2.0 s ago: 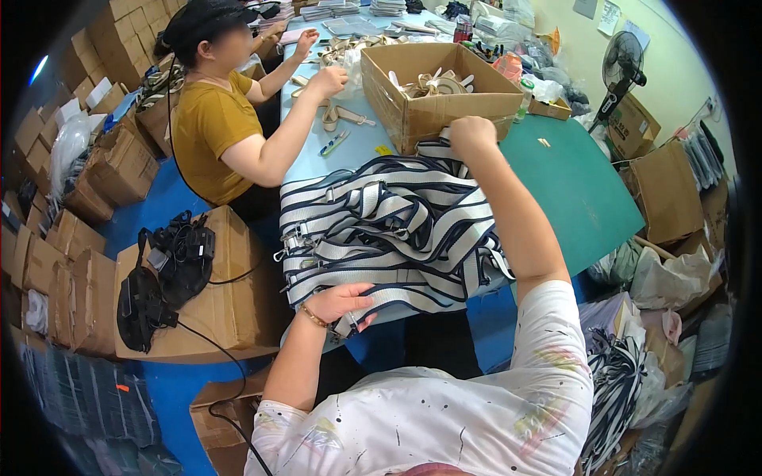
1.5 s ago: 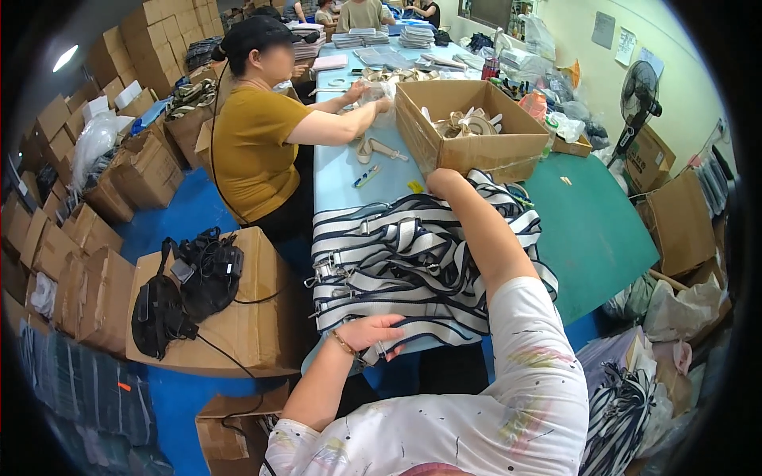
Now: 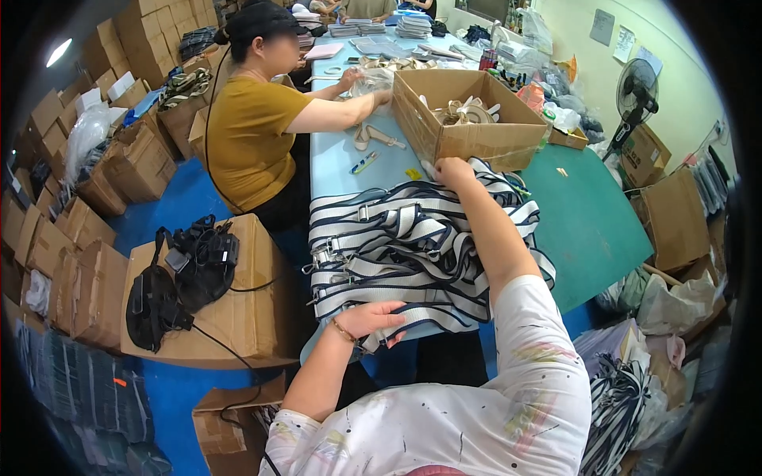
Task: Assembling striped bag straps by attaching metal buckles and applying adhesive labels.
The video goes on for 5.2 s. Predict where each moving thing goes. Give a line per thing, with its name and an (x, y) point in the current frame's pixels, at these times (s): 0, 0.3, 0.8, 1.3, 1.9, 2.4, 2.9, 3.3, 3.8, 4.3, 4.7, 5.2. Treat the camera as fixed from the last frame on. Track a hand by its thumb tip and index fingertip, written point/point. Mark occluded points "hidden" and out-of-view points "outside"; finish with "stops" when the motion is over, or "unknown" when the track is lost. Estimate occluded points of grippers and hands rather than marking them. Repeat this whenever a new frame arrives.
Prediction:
navy and white striped strap: (426, 313) (430, 314) (429, 309) (449, 324) (443, 327) (441, 330) (440, 326) (443, 325) (447, 321) stops
white label strip: (430, 170) (450, 157) (454, 340) (438, 338) (437, 349) (418, 337) (413, 332) (413, 326) (416, 326) stops
left hand: (404, 319)/(412, 322) (403, 319)/(412, 320) (406, 314)/(412, 317) (436, 331)/(437, 329) (419, 340)/(408, 333) (417, 344)/(404, 329) (417, 338)/(415, 329) (420, 334)/(421, 326) (421, 336)/(420, 327) (415, 326)/(416, 325) (418, 326)/(417, 317) (418, 324)/(418, 314)
right hand: (438, 174)/(440, 173) (453, 154)/(453, 153) (473, 332)/(470, 318) (446, 350)/(449, 343) (434, 352)/(441, 343) (426, 352)/(435, 344) (424, 363)/(436, 353) (424, 353)/(435, 342) (427, 353)/(437, 340) (426, 353)/(433, 345) (423, 349)/(432, 343) (422, 344)/(431, 341)

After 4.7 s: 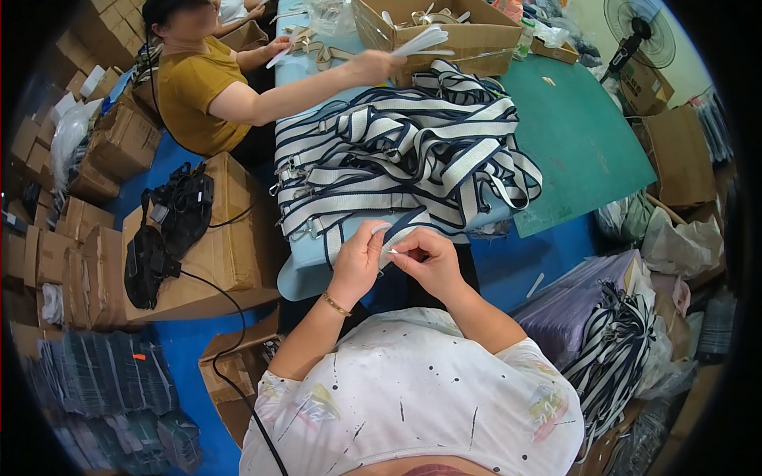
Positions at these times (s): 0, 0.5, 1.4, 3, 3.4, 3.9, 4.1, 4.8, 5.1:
navy and white striped strap: (408, 223) (410, 222) (416, 222) (429, 230) (426, 223) (423, 229) (423, 237) (392, 251) (409, 238)
white label strip: (385, 240) (384, 237) (396, 243) (412, 252) (407, 249) (406, 250) (407, 241) (404, 230) (402, 228)
left hand: (383, 233)/(383, 224) (382, 231)/(383, 220) (386, 247)/(391, 232) (405, 258)/(410, 248) (393, 253)/(403, 243) (393, 246)/(393, 235) (394, 244)/(397, 232) (390, 238)/(398, 231) (390, 237)/(389, 225)
right hand: (390, 258)/(399, 251) (389, 253)/(399, 250) (396, 242)/(393, 243) (413, 261)/(427, 249) (416, 249)/(423, 239) (406, 236)/(410, 224) (405, 221)/(416, 208) (393, 213)/(402, 199) (393, 210)/(407, 199)

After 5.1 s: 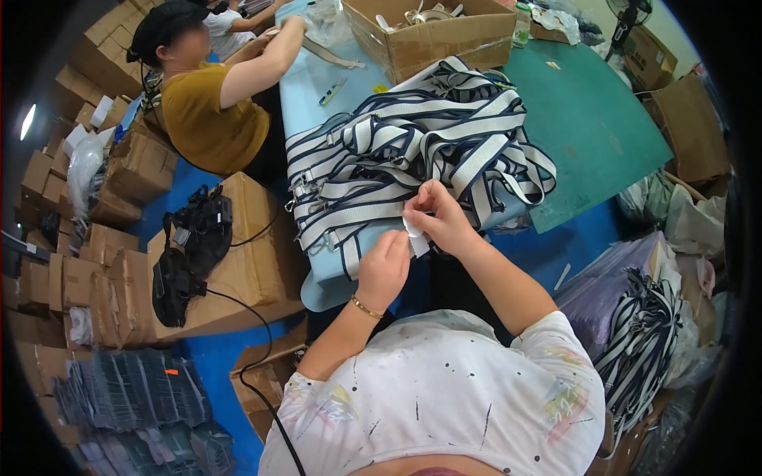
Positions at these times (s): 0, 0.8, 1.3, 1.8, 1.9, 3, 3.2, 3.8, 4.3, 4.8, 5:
navy and white striped strap: (424, 244) (433, 249) (433, 250) (421, 247) (418, 247) (428, 250) (428, 252) (420, 260) (417, 257) (407, 210) (412, 212)
white label strip: (416, 234) (418, 231) (410, 237) (406, 224) (405, 226) (407, 227) (408, 225) (398, 231) (401, 241) (404, 172) (406, 178)
left hand: (405, 245)/(403, 233) (409, 239)/(409, 227) (417, 236)/(422, 233) (402, 236)/(403, 226) (401, 237)/(402, 228) (417, 242)/(409, 236) (414, 239)/(408, 233) (408, 238)/(410, 242) (401, 238)/(409, 232) (410, 175)/(413, 183) (411, 188)/(422, 191)
right hand: (405, 218)/(418, 205) (409, 209)/(422, 198) (398, 224)/(407, 208) (400, 206)/(402, 195) (398, 213)/(394, 203) (395, 212)/(396, 213) (397, 209)/(398, 210) (383, 225)/(385, 221) (386, 226)/(388, 222) (400, 152)/(404, 150) (405, 160)/(409, 158)

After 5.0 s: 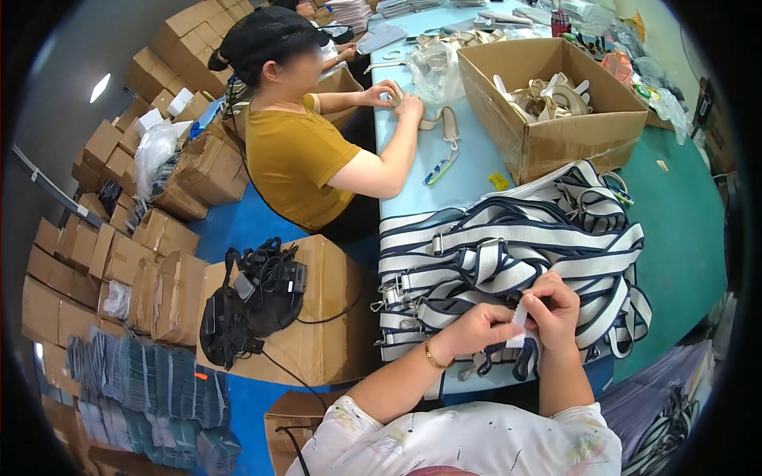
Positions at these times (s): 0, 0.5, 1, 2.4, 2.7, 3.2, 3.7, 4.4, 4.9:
navy and white striped strap: (512, 355) (530, 377) (530, 364) (540, 360) (537, 362) (460, 383) (522, 372) (528, 370) (535, 368)
white label strip: (519, 321) (525, 328) (521, 333) (533, 325) (526, 339) (444, 380) (424, 406) (439, 396) (433, 407)
left hand: (520, 331)/(527, 331) (527, 349)/(524, 347) (526, 343)/(525, 334) (534, 335)/(534, 334) (525, 356)/(516, 351) (456, 391)/(458, 383) (438, 415)/(440, 403) (440, 417)/(433, 408) (437, 403)/(438, 393)
right hand: (523, 299)/(528, 298) (526, 308)/(531, 307) (518, 319)/(525, 311) (531, 320)/(540, 316) (523, 334)/(534, 330) (438, 374)/(450, 374) (420, 399)/(429, 400) (434, 390)/(439, 387) (428, 405)/(431, 398)

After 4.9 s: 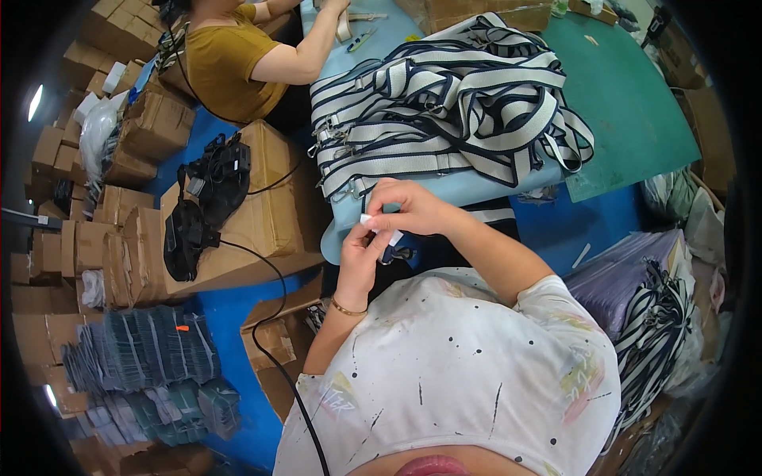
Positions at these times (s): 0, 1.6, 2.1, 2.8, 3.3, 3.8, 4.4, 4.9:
navy and white striped strap: (488, 215) (348, 320) (333, 350) hidden hidden hidden hidden hidden
left hand: (384, 230)/(384, 221) (286, 380)/(290, 374) (312, 366)/(307, 363) (387, 269)/(388, 262) (399, 257)/(402, 249) (405, 257)/(407, 250) (412, 245)/(416, 236) (438, 206)/(439, 181)
right hand: (372, 225)/(374, 219) (389, 303)/(364, 288) (371, 270)/(357, 261) (435, 179)/(431, 157) (436, 188)/(432, 172) (501, 147)/(504, 122) (511, 149)/(523, 128) (513, 168)/(516, 156)

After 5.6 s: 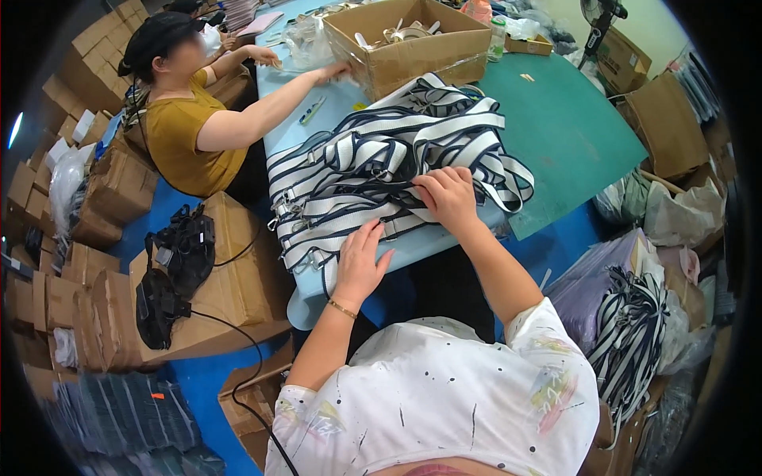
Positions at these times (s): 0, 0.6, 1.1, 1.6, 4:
navy and white striped strap: (414, 126) (414, 126) (404, 119) (403, 115) (394, 201)
left hand: (390, 252)/(382, 226) (383, 243)/(376, 223) (386, 243)/(379, 228) (380, 238)/(368, 218) (329, 330)/(293, 285)
right hand: (420, 189)/(420, 184) (412, 142)/(408, 135) (401, 125)/(401, 113) (413, 129)/(403, 115) (460, 97)/(456, 85)

